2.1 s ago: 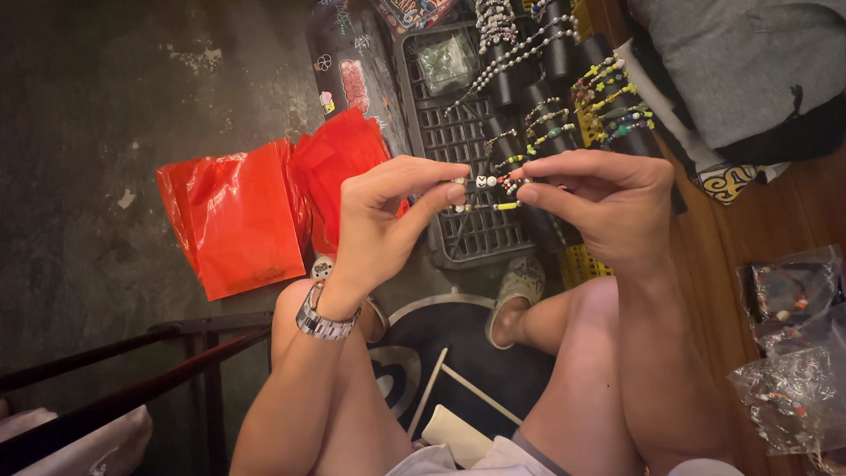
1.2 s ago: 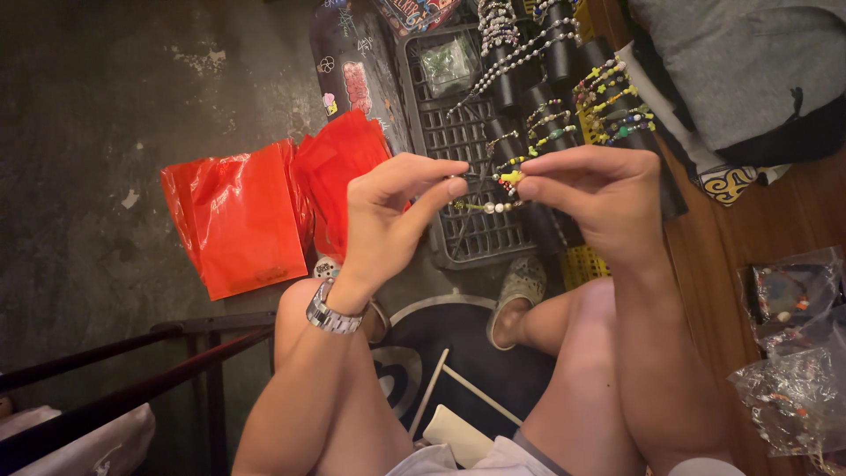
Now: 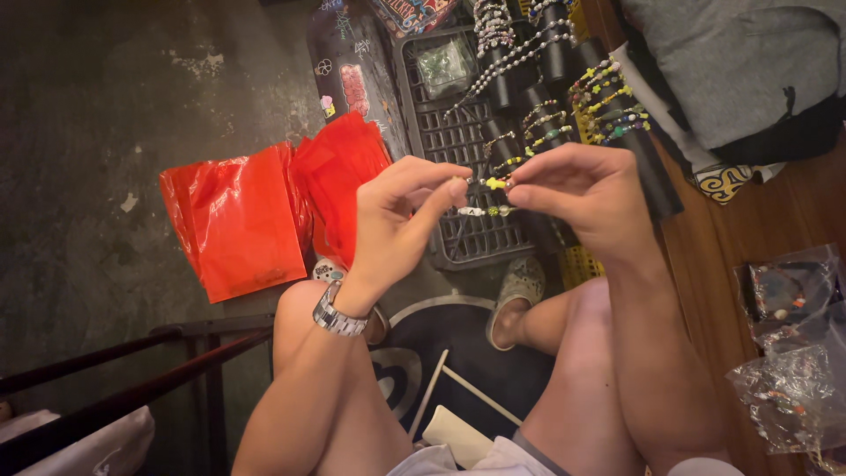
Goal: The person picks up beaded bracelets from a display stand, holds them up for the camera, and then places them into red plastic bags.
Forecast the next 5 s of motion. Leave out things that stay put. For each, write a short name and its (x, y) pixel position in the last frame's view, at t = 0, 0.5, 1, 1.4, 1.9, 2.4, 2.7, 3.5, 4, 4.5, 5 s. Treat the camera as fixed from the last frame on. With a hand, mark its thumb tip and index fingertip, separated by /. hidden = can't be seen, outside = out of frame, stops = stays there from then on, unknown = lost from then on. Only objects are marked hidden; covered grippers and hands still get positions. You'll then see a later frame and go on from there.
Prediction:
yellow and white beaded bracelet: (486, 197) (486, 193) (461, 209) (463, 203) (516, 160) (526, 159) (502, 157) (440, 163) (446, 161) (449, 162) (461, 163)
red plastic bag: hidden hidden hidden hidden hidden hidden hidden (346, 194) (349, 191) (326, 180) (338, 144)
left hand: (460, 184)/(469, 168) (459, 183)/(465, 168) (472, 170)/(485, 158) (463, 180)/(469, 165) (328, 132)/(408, 107) (365, 119)/(385, 124) (355, 130)/(362, 133) (327, 222)/(294, 221) (315, 226)/(316, 218) (296, 194)/(294, 191) (325, 148)/(322, 150)
right hand: (511, 197)/(517, 173) (516, 190)/(525, 162) (529, 130)/(470, 175) (528, 157)/(451, 167) (615, 123)/(505, 107) (593, 110)/(520, 110) (561, 107)/(491, 111) (479, 105)/(426, 126) (486, 103)/(431, 124) (485, 110)/(432, 126) (501, 108)/(444, 126)

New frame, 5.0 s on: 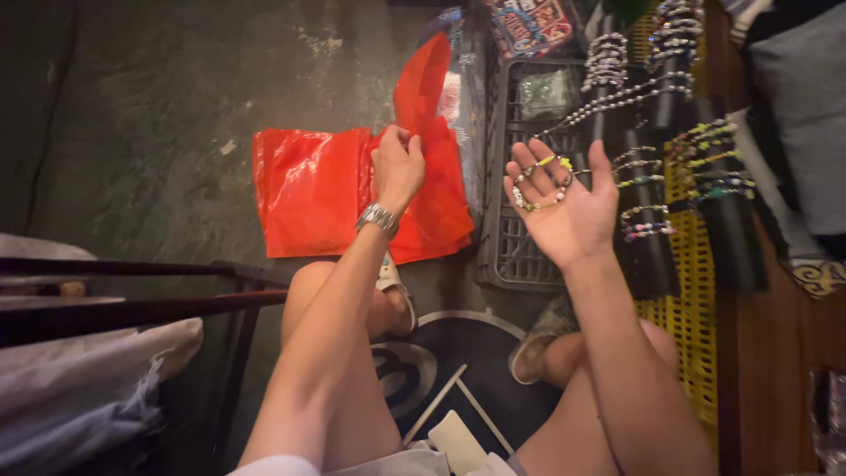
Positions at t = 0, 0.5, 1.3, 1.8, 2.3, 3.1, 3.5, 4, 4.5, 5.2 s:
yellow and white beaded bracelet: (542, 182) (580, 199) (556, 205) hidden hidden hidden hidden hidden hidden hidden
red plastic bag: (426, 139) (527, 190) (518, 189) (520, 228) (533, 221) (496, 122) (514, 106) (574, 90) (532, 78) (502, 71)
left hand: (414, 140)/(410, 141) (529, 186)/(513, 192) (494, 173)/(487, 177) (515, 194)/(508, 207) (505, 186)/(500, 197) (427, 107)/(432, 129) (411, 89)/(429, 88) (438, 140)/(424, 121) (406, 108)/(409, 102) (409, 98)/(411, 90)
right hand: (598, 140)/(536, 144) (603, 159)/(574, 164) (601, 162)/(545, 176) (530, 183)/(487, 188) (526, 172)/(486, 179) (578, 233)/(578, 141) (570, 173)/(570, 159) (644, 146)/(663, 119) (556, 199)/(570, 158) (564, 163)/(583, 151)

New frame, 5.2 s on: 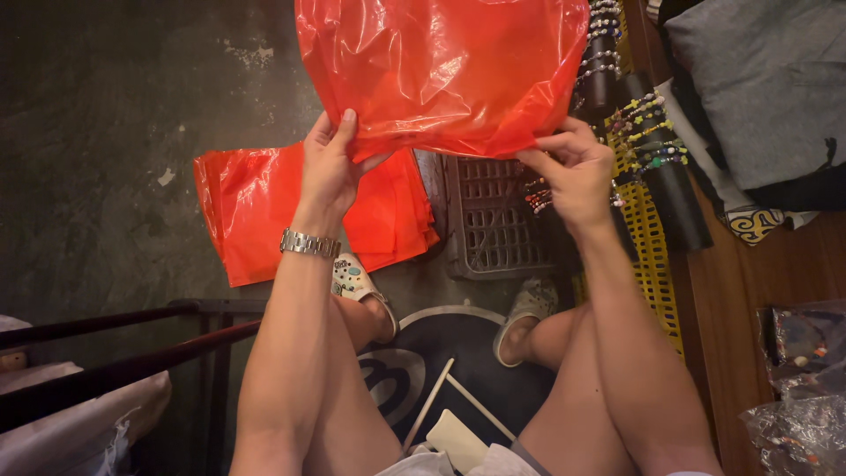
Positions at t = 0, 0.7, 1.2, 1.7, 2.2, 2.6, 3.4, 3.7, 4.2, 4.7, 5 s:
red plastic bag: (443, 69) (427, 92) (509, 103) (507, 111) (445, 121) (360, 84) (276, 210) (269, 214) (258, 201) (255, 210) (255, 210)
left hand: (353, 107)/(355, 98) (343, 106)/(348, 100) (371, 129)/(381, 124) (364, 124)/(363, 114) (356, 126)/(298, 63) (245, 62)/outside (221, 238)/(203, 219) (222, 220)/(208, 225) (203, 188)/(173, 197) (387, 100)/(375, 93) (499, 117)/(491, 101)
right hand: (516, 153)/(532, 139) (607, 123)/(578, 142) (580, 111)/(581, 91) (584, 111)/(586, 88) (540, 140)/(541, 114) (457, 111)/(489, 46) (326, 232)/(333, 203) (312, 238)/(320, 194) (307, 204)/(331, 173) (411, 135)/(421, 111) (543, 132)/(548, 117)

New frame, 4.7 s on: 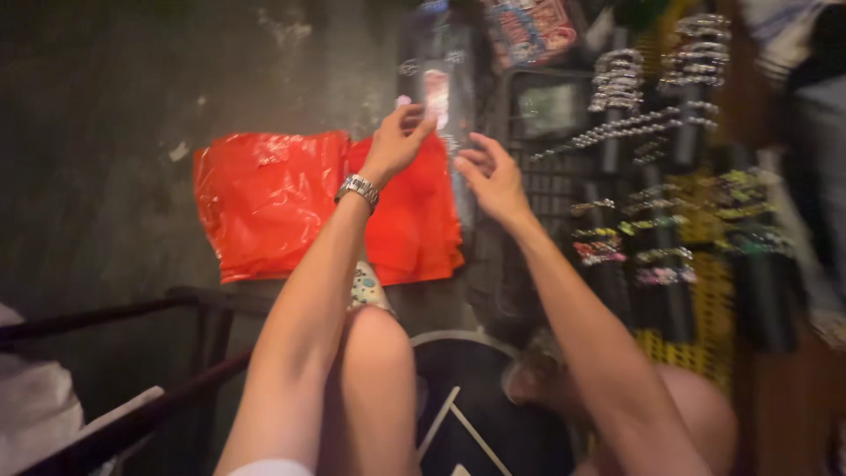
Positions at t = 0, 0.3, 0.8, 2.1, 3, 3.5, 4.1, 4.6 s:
pink, blue and white beaded bracelet: (665, 275) hidden hidden (666, 280) (658, 299) (662, 336) (653, 345) (587, 259)
left hand: (437, 119)/(424, 107) (579, 177)/(567, 153) (581, 235)/(573, 212) (648, 291)/(644, 281) (649, 300)/(645, 295) (660, 339)/(653, 335) (665, 336)/(666, 332) (569, 233)/(594, 236)
right hand: (457, 160)/(471, 134) (616, 193)/(622, 174) (676, 250)/(677, 235) (694, 304)/(683, 280) (690, 308)/(674, 309) (682, 341)/(686, 340) (677, 346)/(673, 350) (633, 261)/(616, 235)

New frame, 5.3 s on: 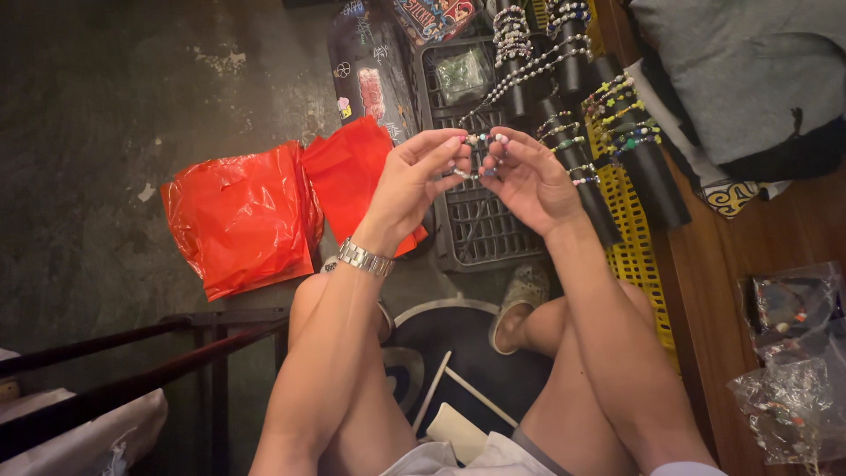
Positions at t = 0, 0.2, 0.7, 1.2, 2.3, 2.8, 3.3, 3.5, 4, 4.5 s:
pink, blue and white beaded bracelet: (477, 156) (477, 157) (482, 144) (483, 135) (491, 175) (493, 161) (490, 147) (490, 150) (497, 170) (494, 168)
left hand: (458, 142)/(462, 133) (461, 139)/(466, 134) (452, 128)/(456, 124) (445, 120)/(448, 111) (505, 163)/(498, 138) (489, 145)/(488, 130) (476, 135)/(473, 120) (477, 135)/(477, 119) (495, 155)/(499, 140) (487, 148)/(490, 139)
right hand: (510, 146)/(493, 128) (501, 150)/(489, 139) (519, 137)/(510, 130) (532, 132)/(523, 124) (503, 148)/(499, 133) (514, 149)/(510, 131) (525, 140)/(522, 126) (526, 139)/(524, 126) (506, 156)/(510, 138) (504, 158)/(503, 143)

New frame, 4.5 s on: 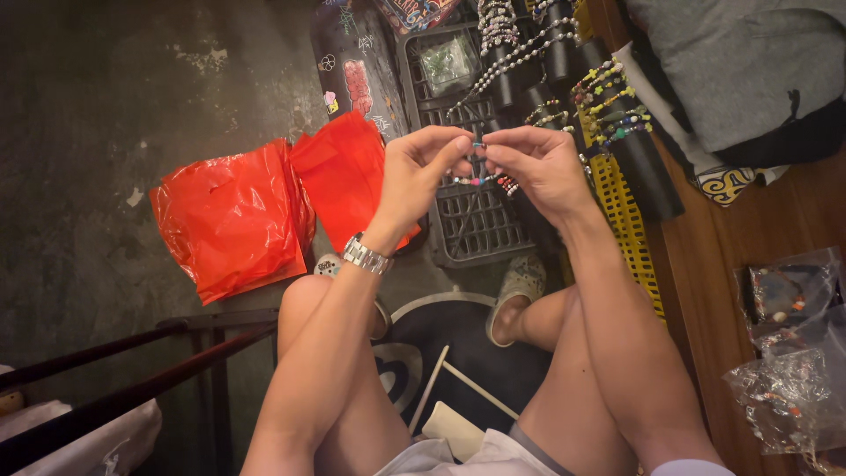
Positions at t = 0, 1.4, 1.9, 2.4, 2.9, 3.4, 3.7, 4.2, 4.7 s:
pink, blue and white beaded bracelet: (477, 163) (471, 180) (477, 158) (476, 165) (471, 153) (478, 174) (481, 174) (480, 159) (466, 160)
left hand: (468, 142)/(472, 133) (478, 153)/(480, 148) (451, 130)/(453, 134) (462, 135)/(465, 138) (419, 113)/(456, 127) (493, 166)/(490, 142) (470, 141)/(476, 142) (467, 139)/(481, 142) (447, 134)/(455, 126)
right hand: (488, 151)/(487, 135) (484, 178)/(481, 136) (499, 145)/(496, 133) (488, 155)/(480, 133) (502, 148)/(491, 126) (490, 154)/(482, 140) (485, 179)/(483, 155) (497, 135)/(487, 127) (478, 142)/(455, 134)

